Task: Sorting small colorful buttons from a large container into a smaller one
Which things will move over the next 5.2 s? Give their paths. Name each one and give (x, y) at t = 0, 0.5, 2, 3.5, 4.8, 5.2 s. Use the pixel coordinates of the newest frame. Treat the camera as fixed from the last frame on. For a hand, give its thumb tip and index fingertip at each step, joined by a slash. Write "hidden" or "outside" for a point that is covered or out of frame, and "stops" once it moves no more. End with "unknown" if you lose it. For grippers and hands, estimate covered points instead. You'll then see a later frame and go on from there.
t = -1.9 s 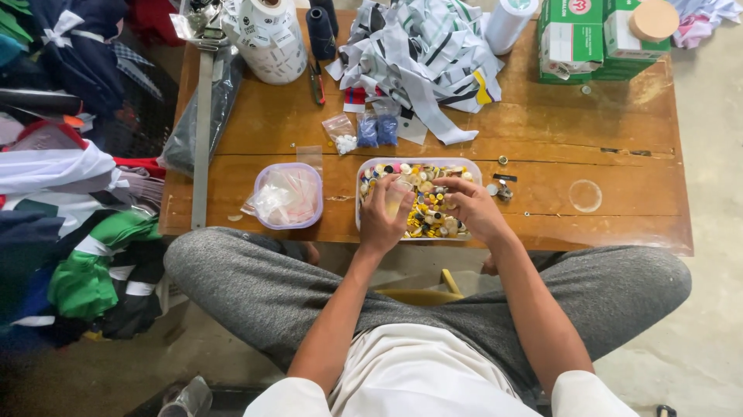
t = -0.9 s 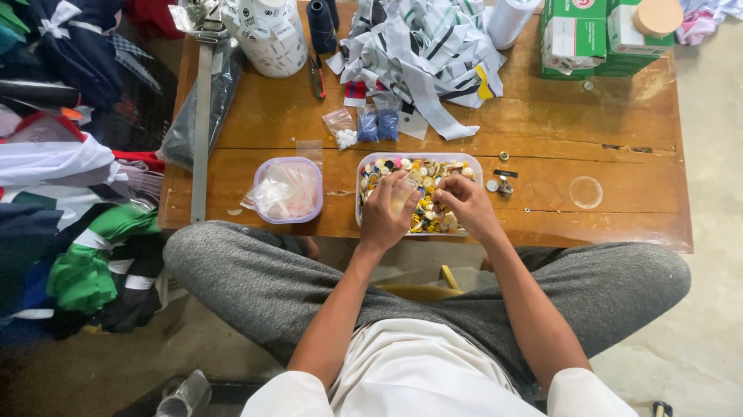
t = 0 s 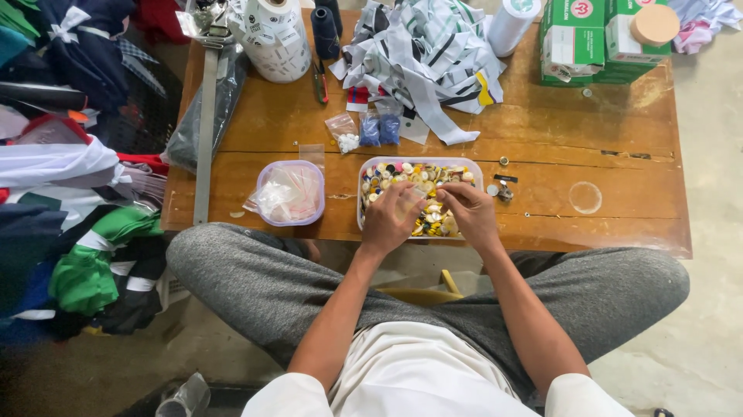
left hand: (427, 204)/(415, 186) (436, 214)/(428, 192) (417, 196)/(402, 177) (429, 206)/(418, 183) (417, 197)/(405, 180) (417, 198)/(405, 180)
right hand: (436, 194)/(437, 189) (438, 195)/(434, 193) (419, 217)/(415, 204) (436, 194)/(436, 186) (427, 214)/(421, 199) (449, 185)/(439, 177)

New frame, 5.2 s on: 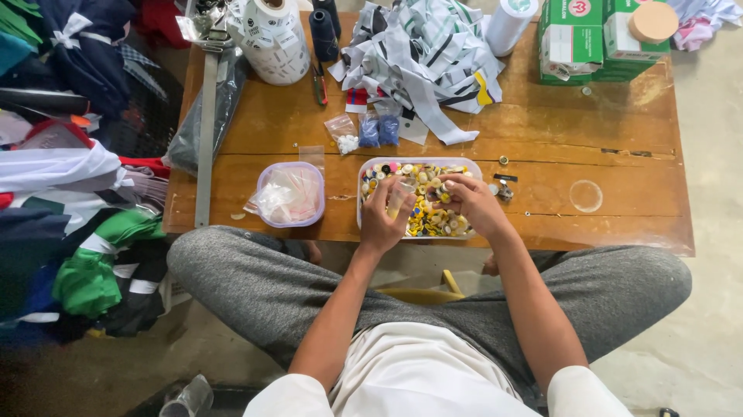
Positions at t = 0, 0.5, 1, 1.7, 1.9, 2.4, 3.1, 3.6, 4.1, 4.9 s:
small clear zip bag with yellow buttons: (398, 198) (397, 198) (399, 197) (397, 197) (398, 197) (404, 201) (417, 206) (428, 197) (427, 191) (422, 190)
left hand: (416, 196)/(404, 179) (414, 196)/(403, 179) (415, 196)/(404, 178) (415, 196)/(404, 179) (416, 197)/(405, 178) (420, 201)/(409, 182) (432, 213)/(424, 192) (424, 210)/(421, 190) (416, 199)/(414, 188) (409, 195)/(408, 185)
right hand: (448, 183)/(438, 176) (439, 198)/(432, 179) (445, 185)/(432, 178) (439, 192)/(435, 186) (437, 190)/(435, 185) (428, 197)/(425, 194) (427, 199)/(428, 197) (444, 195)/(446, 185) (447, 193)/(451, 189) (439, 200)/(447, 195)

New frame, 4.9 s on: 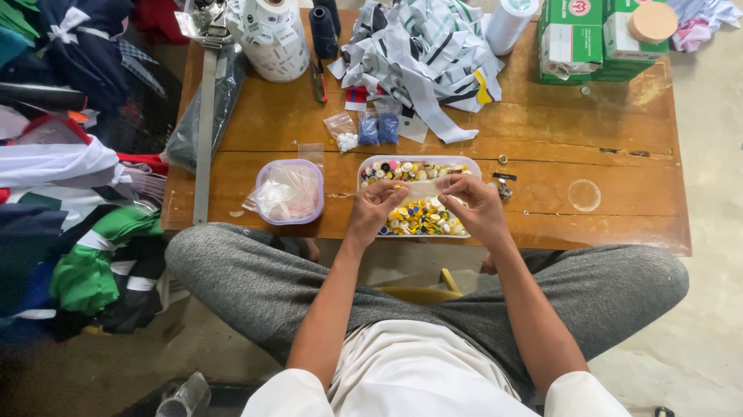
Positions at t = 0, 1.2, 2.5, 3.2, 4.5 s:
small clear zip bag with yellow buttons: (421, 188) (409, 205) (401, 195) (401, 195) (410, 202)
left hand: (409, 192)/(408, 183) (434, 213)/(419, 180) (420, 197)/(403, 167) (420, 197)/(403, 171) (430, 207)/(421, 184)
right hand: (438, 198)/(446, 193) (421, 206)/(418, 201) (446, 181)/(438, 174) (436, 192)/(436, 172) (446, 179)/(438, 173)

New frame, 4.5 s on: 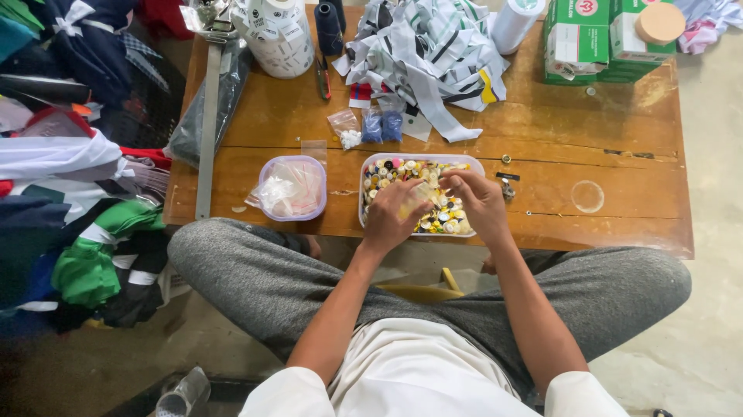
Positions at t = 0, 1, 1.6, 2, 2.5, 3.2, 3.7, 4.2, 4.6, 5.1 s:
small clear zip bag with yellow buttons: (413, 200) (412, 197) (411, 197) (415, 196) (418, 203) (414, 203) (414, 203) (412, 201) (406, 198) (398, 192)
left hand: (433, 207)/(425, 183) (431, 204)/(417, 178) (431, 204)/(417, 177) (431, 204)/(419, 179) (436, 210)/(426, 188) (434, 208)/(424, 185) (433, 208)/(423, 185) (430, 205)/(421, 184) (421, 196)/(413, 180) (409, 190)/(402, 173)
right hand: (450, 178)/(442, 172) (453, 182)/(444, 176) (434, 204)/(434, 179) (434, 196)/(434, 191) (433, 196)/(433, 188) (432, 207)/(424, 186) (437, 195)/(431, 181) (453, 180)/(443, 175) (450, 180)/(441, 173) (425, 207)/(421, 200)

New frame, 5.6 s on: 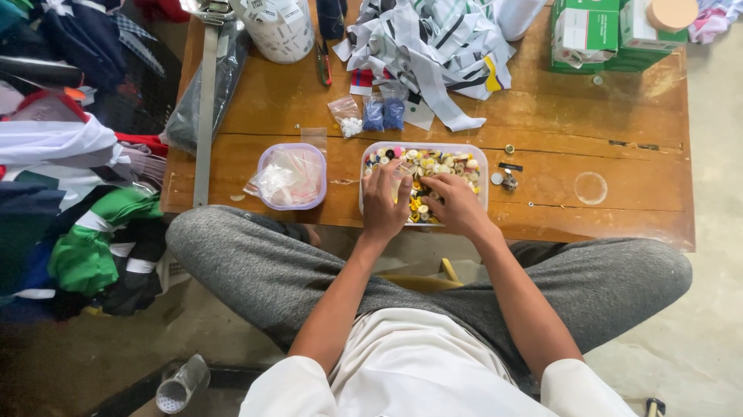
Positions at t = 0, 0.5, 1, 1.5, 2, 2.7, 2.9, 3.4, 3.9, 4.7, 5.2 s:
small clear zip bag with yellow buttons: (399, 182) (399, 182) (399, 182) (399, 182) (399, 182) (412, 186) (413, 186) (419, 192) (422, 188) (431, 184) (435, 180)
left hand: (411, 180)/(405, 163) (410, 179)/(405, 163) (409, 179)/(404, 164) (410, 179)/(405, 163) (411, 178)/(405, 164) (430, 189)/(417, 169) (432, 191)/(420, 172) (434, 195)/(428, 176) (434, 200)/(425, 171) (434, 197)/(428, 188) (430, 200)/(429, 185)
right hand: (426, 201)/(422, 180) (429, 195)/(429, 181) (437, 189)/(435, 178) (440, 179)/(435, 172) (436, 183)/(432, 175) (432, 183)/(434, 175) (442, 178)/(443, 171) (435, 182)/(433, 176) (441, 185)/(439, 179) (451, 176)/(449, 171) (458, 171)/(455, 166)

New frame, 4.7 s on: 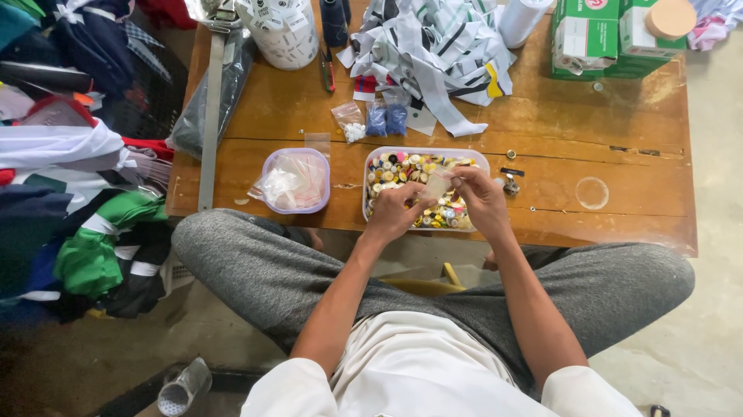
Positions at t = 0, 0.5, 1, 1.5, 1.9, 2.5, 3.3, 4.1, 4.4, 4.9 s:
small clear zip bag with yellow buttons: (434, 188) (438, 184) (437, 182) (426, 181) (417, 191) (418, 190) (414, 187) (413, 190) (415, 192) (424, 197)
left hand: (437, 201)/(431, 191) (433, 203)/(431, 189) (420, 190)/(426, 176) (436, 194)/(417, 163) (435, 201)/(423, 170) (439, 201)/(419, 169) (435, 196)/(415, 167) (431, 193)/(419, 170) (431, 193)/(422, 176) (439, 203)/(431, 183)
right hand: (454, 180)/(451, 175) (460, 175)/(458, 170) (465, 170)/(460, 165) (444, 183)/(444, 176) (433, 196)/(432, 187) (429, 213)/(436, 195) (454, 185)/(447, 173) (439, 190)/(440, 181) (442, 190)/(443, 182) (451, 186)/(454, 177)

